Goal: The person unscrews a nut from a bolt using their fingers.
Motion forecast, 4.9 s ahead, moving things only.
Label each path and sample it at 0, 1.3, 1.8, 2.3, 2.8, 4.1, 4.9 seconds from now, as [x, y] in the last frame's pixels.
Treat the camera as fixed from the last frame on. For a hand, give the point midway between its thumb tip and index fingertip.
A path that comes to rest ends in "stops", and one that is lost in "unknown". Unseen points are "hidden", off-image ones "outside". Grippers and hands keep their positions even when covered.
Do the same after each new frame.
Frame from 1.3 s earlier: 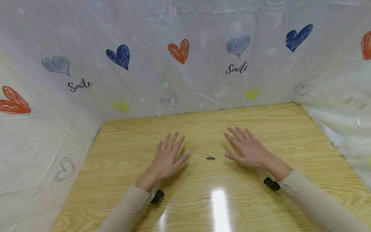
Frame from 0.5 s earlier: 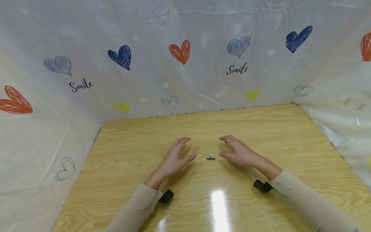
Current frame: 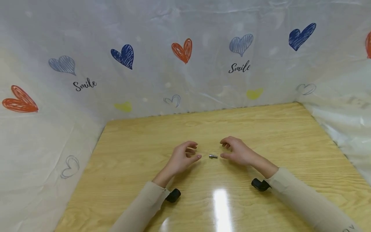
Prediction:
left hand: [189, 148] [198, 155] [200, 155] [198, 154] stops
right hand: [208, 147] [202, 156] [204, 155] [202, 153] [199, 151] stops

